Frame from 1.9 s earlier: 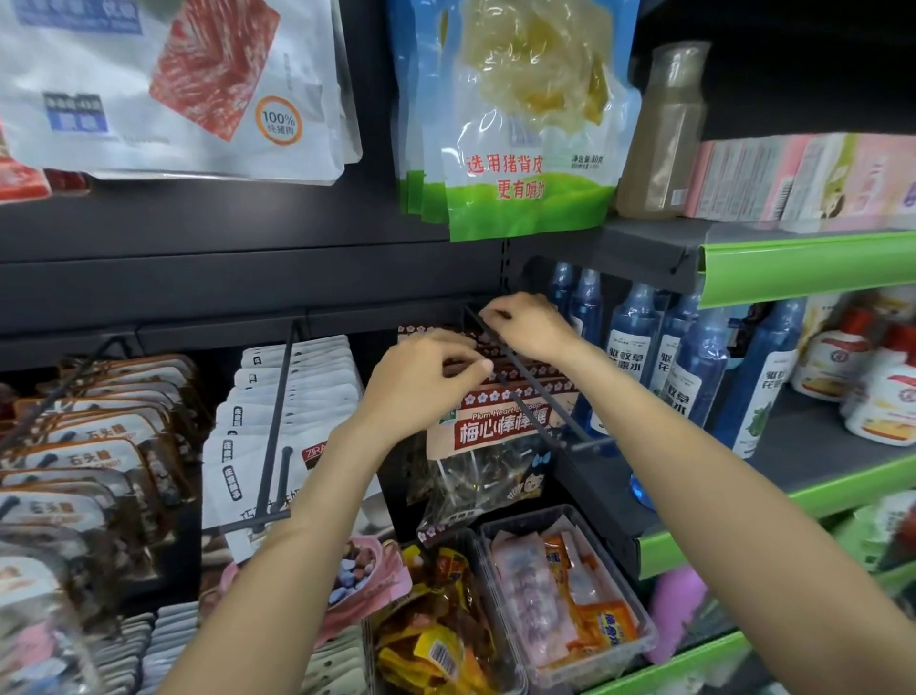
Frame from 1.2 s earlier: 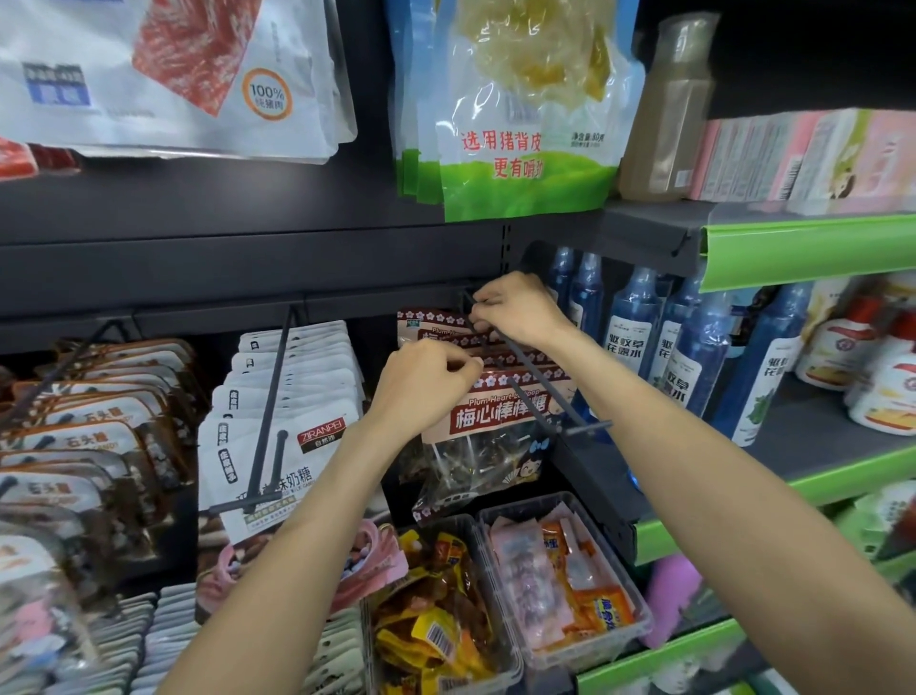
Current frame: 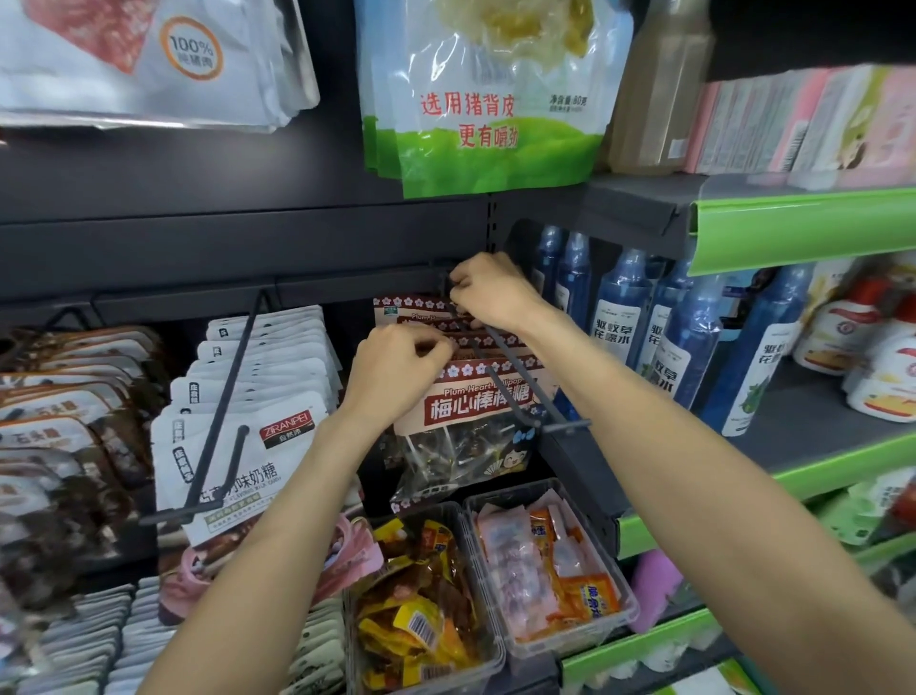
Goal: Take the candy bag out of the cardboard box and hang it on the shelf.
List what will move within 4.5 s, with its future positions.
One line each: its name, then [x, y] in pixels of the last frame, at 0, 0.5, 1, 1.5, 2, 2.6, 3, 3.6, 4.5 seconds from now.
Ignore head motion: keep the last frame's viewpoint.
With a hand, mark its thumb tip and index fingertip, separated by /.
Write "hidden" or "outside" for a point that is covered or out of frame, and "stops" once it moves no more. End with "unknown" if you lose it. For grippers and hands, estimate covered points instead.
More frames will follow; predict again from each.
left hand: [444, 337]/[457, 342] [456, 320]/[456, 316] [463, 297]/[463, 305] [462, 365]/[451, 364] [443, 290]/[447, 285] [463, 278]/[460, 264] [461, 275]/[460, 262] [453, 338]/[456, 338] [447, 333]/[450, 333]
right hand: [456, 289]/[457, 287] [498, 309]/[483, 299] [529, 332]/[501, 326] [518, 355]/[511, 360] [503, 299]/[490, 294] [486, 345]/[472, 295] [478, 347]/[469, 295] [470, 332]/[464, 294] [461, 328]/[455, 288]

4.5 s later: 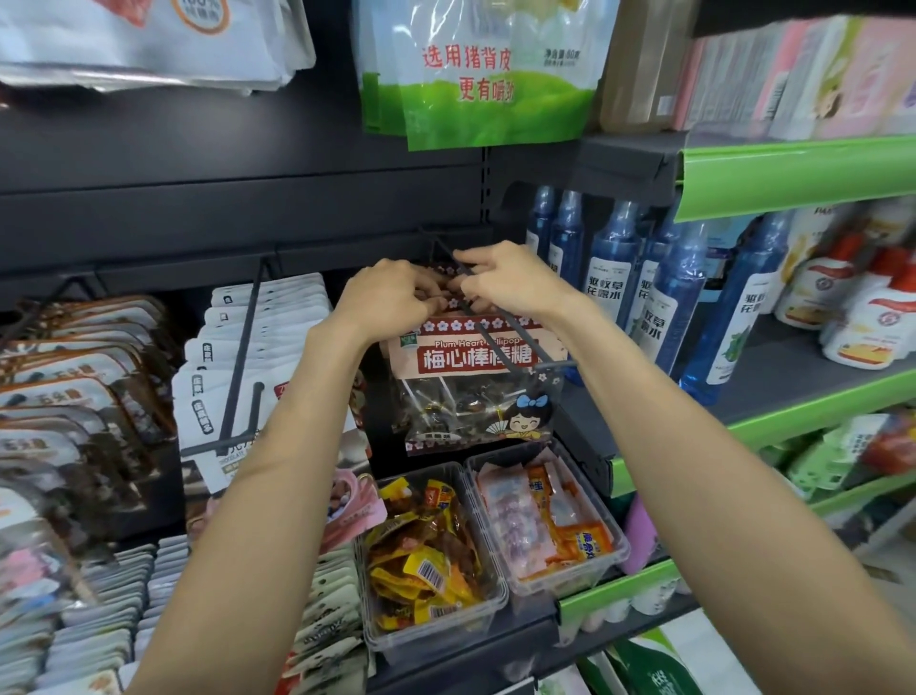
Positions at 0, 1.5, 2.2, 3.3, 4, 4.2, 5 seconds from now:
left hand: [446, 294]/[449, 295] [462, 313]/[457, 309] [448, 307]/[450, 310] [460, 318]/[456, 316] [463, 313]/[469, 300] [467, 314]/[471, 299] [274, 354]/[297, 325]
right hand: [460, 287]/[452, 250] [525, 297]/[501, 300] [479, 252]/[467, 254] [478, 267]/[463, 255] [499, 284]/[482, 279] [501, 282]/[482, 273] [526, 251]/[494, 227]

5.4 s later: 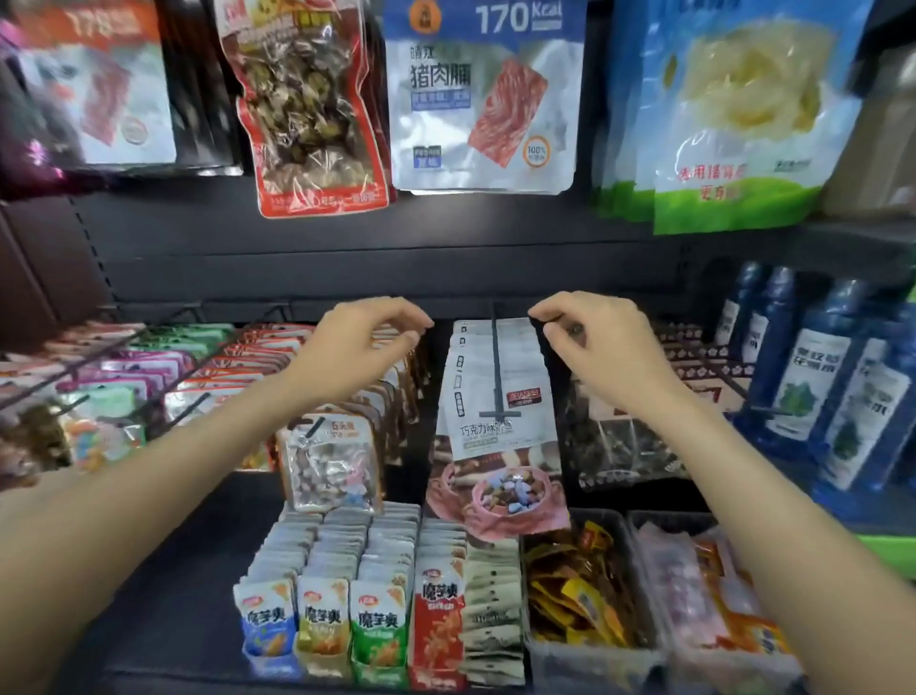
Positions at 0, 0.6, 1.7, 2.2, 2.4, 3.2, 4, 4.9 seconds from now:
white chocolate milk candy bags: [497, 430] [519, 435] [493, 417] [499, 414] [497, 416] [506, 433] [496, 432] [498, 441]
left hand: [415, 331]/[430, 327] [468, 327]/[470, 322] [460, 300]/[482, 293] [483, 412]/[431, 347] [497, 425]/[457, 364] [497, 464]/[442, 390] [453, 344]/[463, 345] [467, 350]/[470, 338]
right hand: [550, 323]/[530, 312] [508, 318]/[506, 310] [519, 344]/[530, 313] [499, 413]/[528, 364] [492, 421]/[539, 370] [504, 455]/[560, 391] [540, 350]/[512, 353] [523, 334]/[516, 330]

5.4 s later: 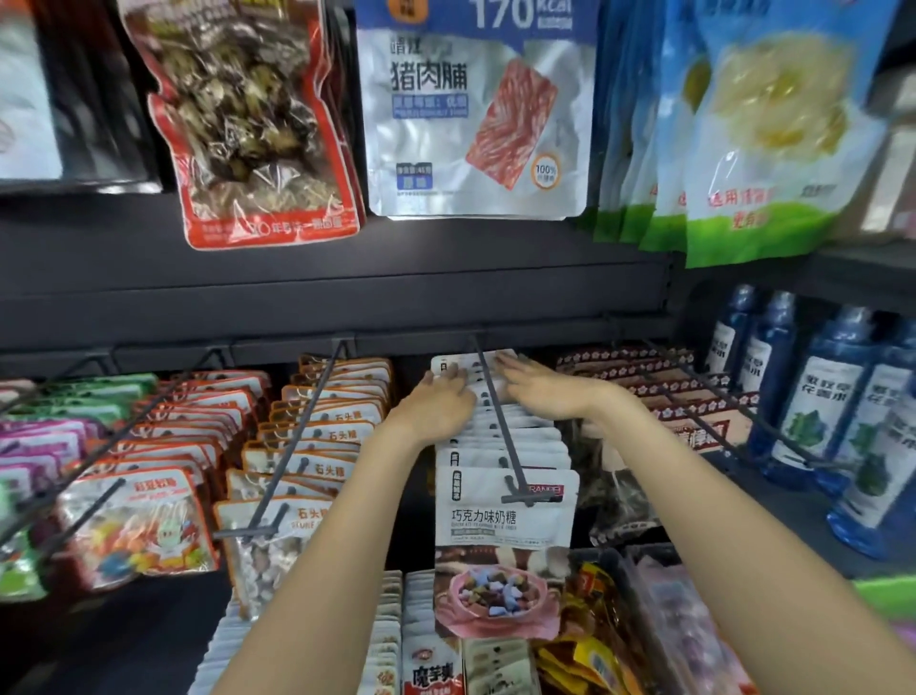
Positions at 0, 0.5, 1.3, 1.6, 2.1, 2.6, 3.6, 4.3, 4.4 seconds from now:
left hand: [448, 389]/[448, 385] [453, 365]/[437, 347] [457, 362]/[451, 348] [463, 364]/[457, 350] [464, 370]/[460, 353] [463, 367]/[450, 345] [459, 387]/[458, 370] [434, 393]/[425, 360] [432, 407]/[422, 381]
right hand: [503, 390]/[498, 362] [506, 360]/[512, 337] [500, 363]/[500, 346] [502, 357]/[491, 359] [499, 368]/[488, 362] [500, 358]/[489, 349] [514, 387]/[488, 374] [532, 390]/[530, 356] [546, 394]/[544, 375]

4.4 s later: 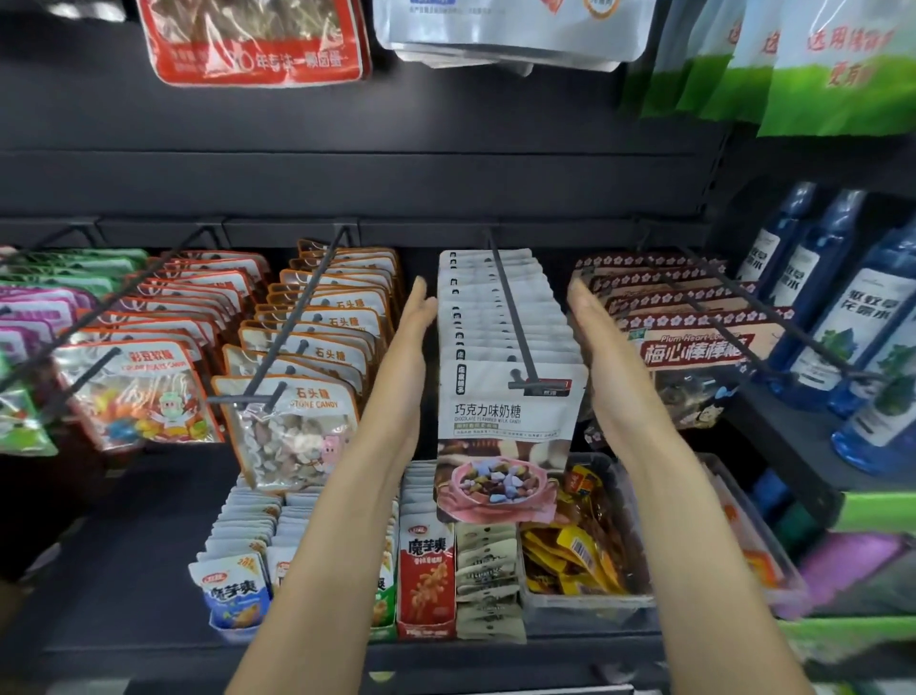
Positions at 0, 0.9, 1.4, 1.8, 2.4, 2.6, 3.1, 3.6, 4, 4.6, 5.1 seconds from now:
orange-edged stone candy bags: [298, 404] [298, 404] [298, 404] [298, 404] [298, 404] [298, 404] [355, 418] [369, 430] [364, 429] [282, 423] [302, 403]
left hand: [439, 298]/[429, 274] [480, 346]/[441, 296] [476, 278]/[469, 256] [474, 275]/[464, 258] [194, 250]/[217, 248] [231, 263]/[257, 246] [310, 270]/[335, 241] [308, 291]/[336, 253] [303, 296]/[334, 267] [172, 337]/[162, 228] [296, 421]/[251, 345]
right hand: [564, 291]/[562, 274] [544, 383]/[573, 304] [505, 281]/[520, 255] [510, 278]/[527, 254] [377, 221]/[359, 222] [345, 254]/[339, 222] [360, 260]/[378, 236] [346, 271]/[387, 249] [346, 276]/[371, 252] [327, 371]/[347, 299] [304, 416]/[366, 356]

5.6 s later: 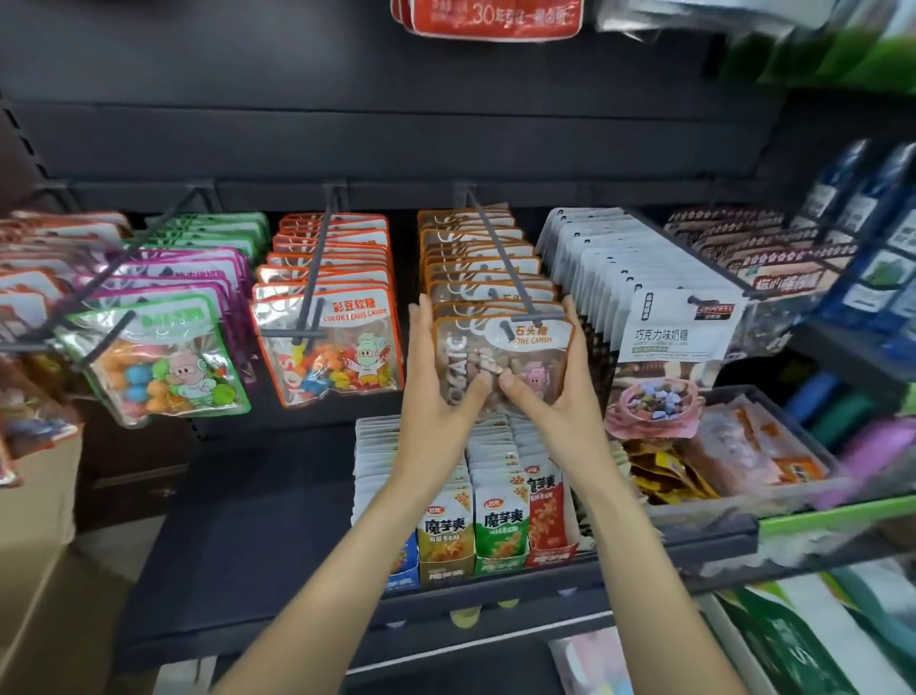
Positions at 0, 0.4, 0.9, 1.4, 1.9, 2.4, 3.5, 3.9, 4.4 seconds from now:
orange-edged stone candy bags: [498, 344] [501, 346] [506, 353] [506, 354] [505, 353] [508, 351] [506, 357] [502, 363] [501, 364]
left hand: [490, 368]/[425, 294] [485, 350]/[425, 284] [496, 298]/[489, 263] [496, 292]/[494, 257] [485, 282]/[486, 254] [494, 273]/[491, 246] [494, 263]/[491, 235] [491, 252]/[482, 226] [482, 231]/[475, 204]
right hand: [501, 373]/[570, 298] [516, 370]/[587, 292] [519, 293]/[502, 287] [507, 270]/[502, 266] [507, 259]/[499, 259] [514, 261]/[498, 260] [508, 254]/[511, 251] [507, 229]/[500, 227] [513, 206]/[496, 198]

